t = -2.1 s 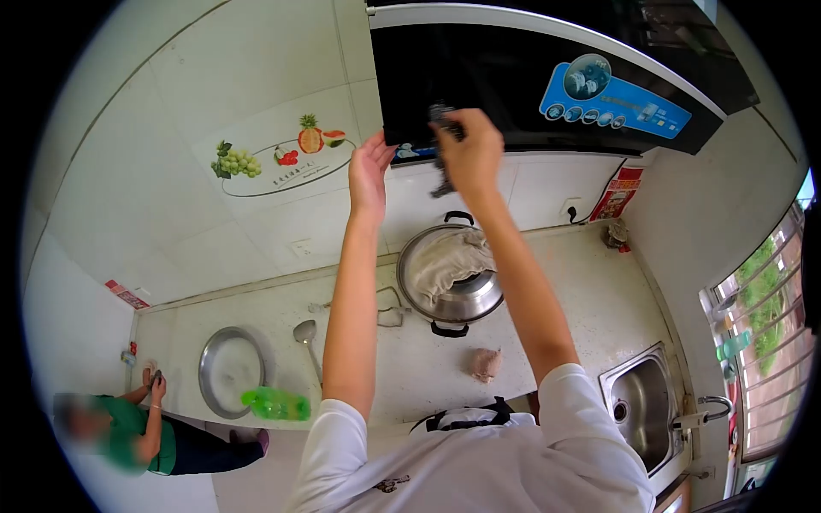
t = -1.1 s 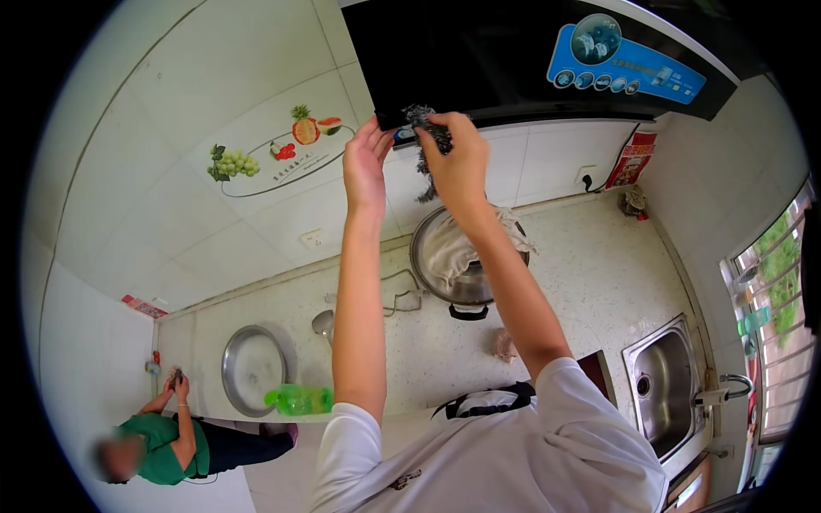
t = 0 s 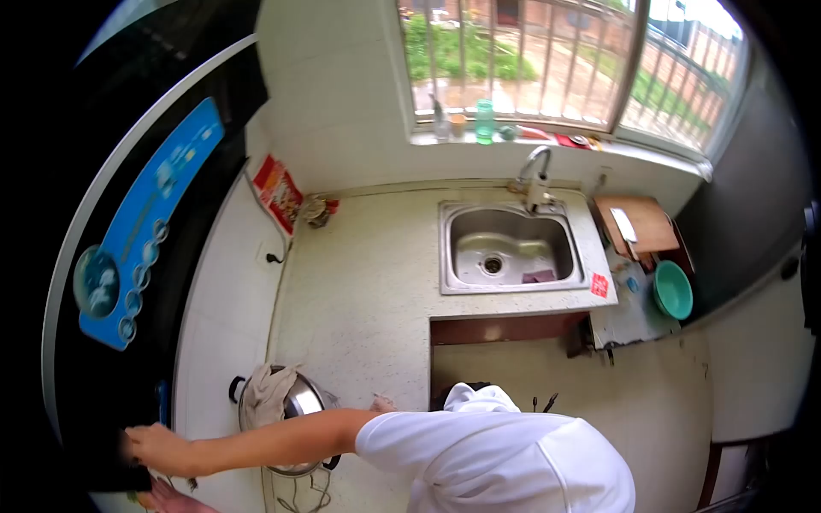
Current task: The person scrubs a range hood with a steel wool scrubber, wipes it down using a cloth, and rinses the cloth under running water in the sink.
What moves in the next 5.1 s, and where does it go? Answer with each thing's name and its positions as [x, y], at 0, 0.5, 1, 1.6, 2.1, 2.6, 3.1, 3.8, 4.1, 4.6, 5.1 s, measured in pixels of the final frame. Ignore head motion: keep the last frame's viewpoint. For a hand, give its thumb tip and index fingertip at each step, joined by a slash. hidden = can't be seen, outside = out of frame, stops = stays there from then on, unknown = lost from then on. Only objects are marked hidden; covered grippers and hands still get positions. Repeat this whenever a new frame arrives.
steel wool scrubber: [126, 449] [104, 426] [89, 336] [101, 427] [85, 437] [67, 377] [76, 306] [89, 326] [97, 321] [89, 289] [121, 344]
left hand: [152, 504]/[139, 485] [149, 486]/[139, 473] [148, 487]/[140, 477] [155, 492]/[139, 479] [156, 491]/[140, 480] [159, 412]/[135, 389] stops
right hand: [140, 451]/[133, 446] [124, 436]/[117, 429] [102, 345]/[99, 338] [108, 427]/[99, 426] [89, 436]/[81, 433] [71, 379]/[63, 371] [73, 305]/[67, 293] [90, 316]/[83, 306] [100, 322]/[92, 319] [86, 289]/[81, 279] [122, 344]/[113, 338]

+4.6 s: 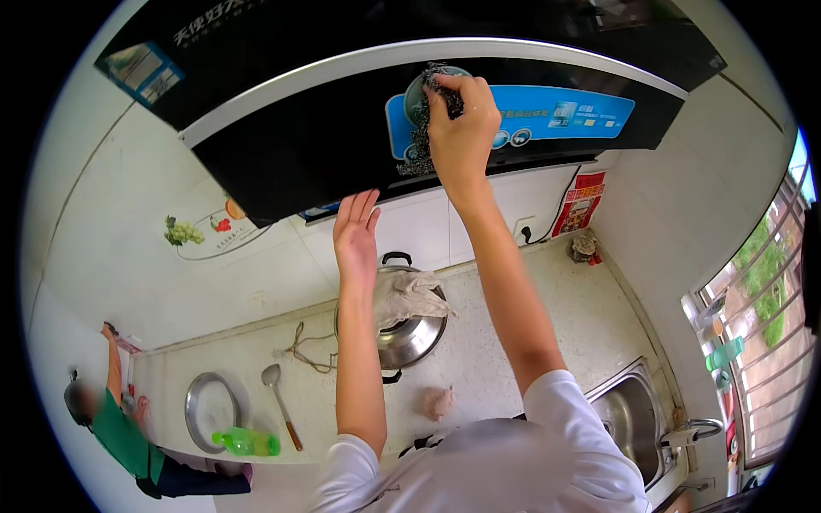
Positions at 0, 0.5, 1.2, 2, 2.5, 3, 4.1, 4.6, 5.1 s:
steel wool scrubber: [436, 99] [404, 160] [391, 121] [417, 153] [450, 149] [421, 181] [440, 164] [500, 140] [523, 127]
right hand: [432, 96]/[439, 84] [403, 160]/[403, 147] [394, 127]/[392, 117] [416, 145]/[413, 140] [450, 139]/[452, 130] [414, 183]/[412, 175] [434, 161]/[441, 153] [503, 129]/[508, 123] [527, 115]/[532, 112]

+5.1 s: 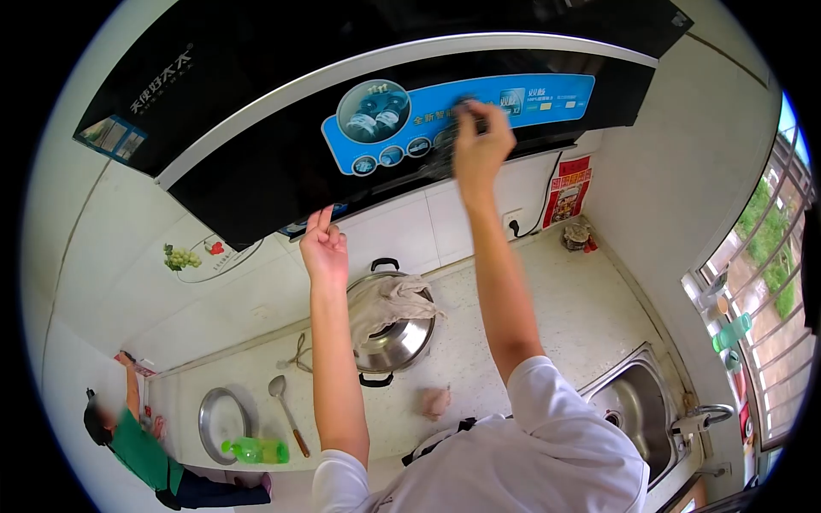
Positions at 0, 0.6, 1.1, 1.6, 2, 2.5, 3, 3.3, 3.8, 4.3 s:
steel wool scrubber: [462, 123] [432, 128] [389, 128] [469, 92] [420, 106] [337, 173] [375, 128] [345, 171] [399, 142] [448, 128]
left hand: [326, 233]/[323, 204] [323, 233]/[324, 206] [325, 231]/[324, 206] [325, 233]/[324, 207] [327, 234]/[325, 206] [327, 239]/[325, 208] [329, 235]/[326, 204] [332, 228]/[326, 202] [358, 214]/[350, 193] [397, 215]/[393, 176]
right hand: [465, 110]/[469, 106] [433, 116]/[437, 111] [389, 122]/[391, 117] [465, 79]/[472, 75] [418, 103]/[420, 95] [350, 177]/[344, 174] [375, 122]/[367, 116] [357, 177]/[350, 170] [396, 137]/[399, 128] [442, 125]/[445, 116]

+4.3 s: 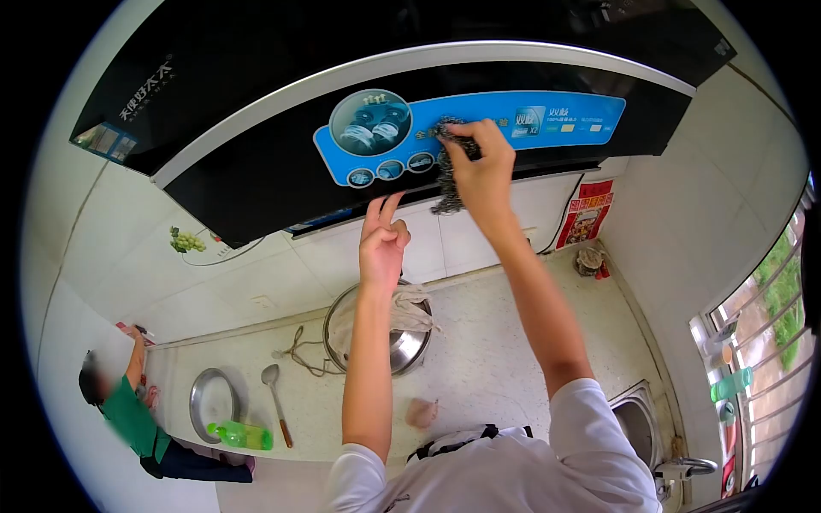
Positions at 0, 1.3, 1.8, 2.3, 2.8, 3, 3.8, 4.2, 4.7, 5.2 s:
steel wool scrubber: [453, 146] [450, 100] [571, 96] [586, 108] [509, 122] [564, 111] [522, 136] [532, 127] [506, 103] [482, 171]
right hand: [447, 142]/[450, 133] [451, 110]/[452, 99] [570, 86]/[577, 83] [584, 100]/[591, 97] [505, 112]/[516, 108] [549, 99]/[559, 99] [523, 131]/[530, 127] [527, 122]/[536, 117] [505, 103]/[510, 97] [481, 167]/[485, 160]

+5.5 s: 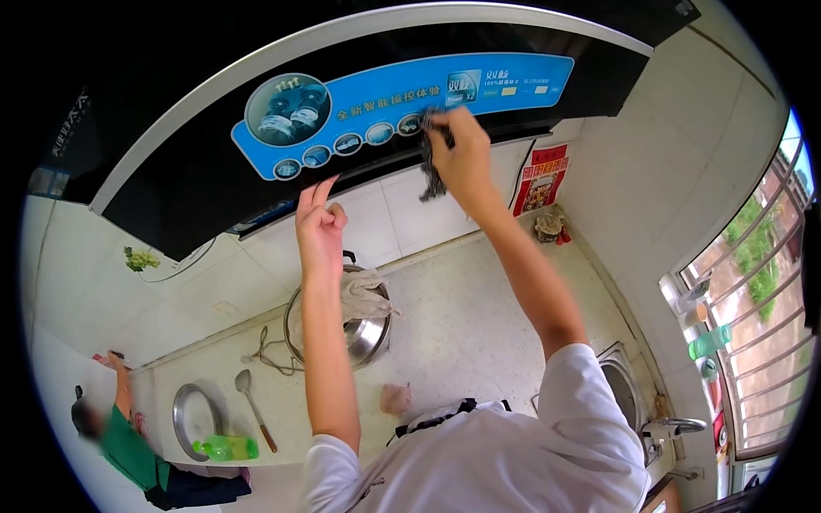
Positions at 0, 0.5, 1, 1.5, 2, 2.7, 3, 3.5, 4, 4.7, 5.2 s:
steel wool scrubber: [434, 137] [445, 114] [433, 127] [377, 154] [355, 166] [434, 154] [465, 141] [496, 130] [452, 129] [448, 136] [482, 115]
left hand: [328, 218]/[327, 184] [329, 216]/[328, 183] [330, 213]/[329, 182] [329, 212]/[329, 181] [327, 215]/[327, 181] [336, 203]/[329, 182] [340, 199]/[328, 179] [396, 186]/[381, 158] [419, 184]/[408, 149] stops
right hand: [430, 126]/[436, 119] [443, 101]/[450, 95] [431, 114]/[438, 107] [377, 146]/[382, 138] [353, 162]/[356, 153] [434, 134]/[443, 132] [464, 129]/[472, 126] [495, 113]/[509, 112] [447, 121]/[459, 116] [443, 121]/[454, 118] [478, 97]/[490, 97]

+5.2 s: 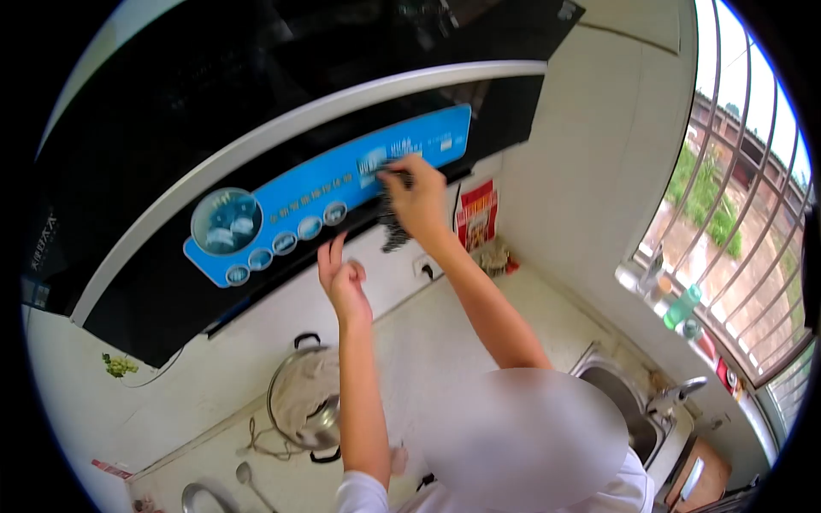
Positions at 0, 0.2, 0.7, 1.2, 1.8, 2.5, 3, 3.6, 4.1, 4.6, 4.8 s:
steel wool scrubber: [394, 187] [393, 181] [364, 174] [390, 144] [400, 206] [439, 245] [425, 166] [413, 179] [419, 174] [449, 146] [415, 152]
left hand: [352, 268]/[337, 237] [356, 267]/[340, 234] [352, 268]/[336, 235] [356, 268]/[341, 235] [396, 260]/[407, 246] [437, 280]/[418, 265] [334, 236]/[340, 230] [323, 236]/[333, 230] stops
right hand: [387, 172]/[397, 169] [386, 167]/[396, 165] [362, 166]/[367, 161] [385, 135]/[393, 133] [408, 162]/[411, 156] [463, 223]/[442, 214] [419, 161]/[426, 144] [411, 168]/[418, 165] [418, 168]/[420, 164] [447, 134]/[449, 131] [416, 149]/[415, 147]

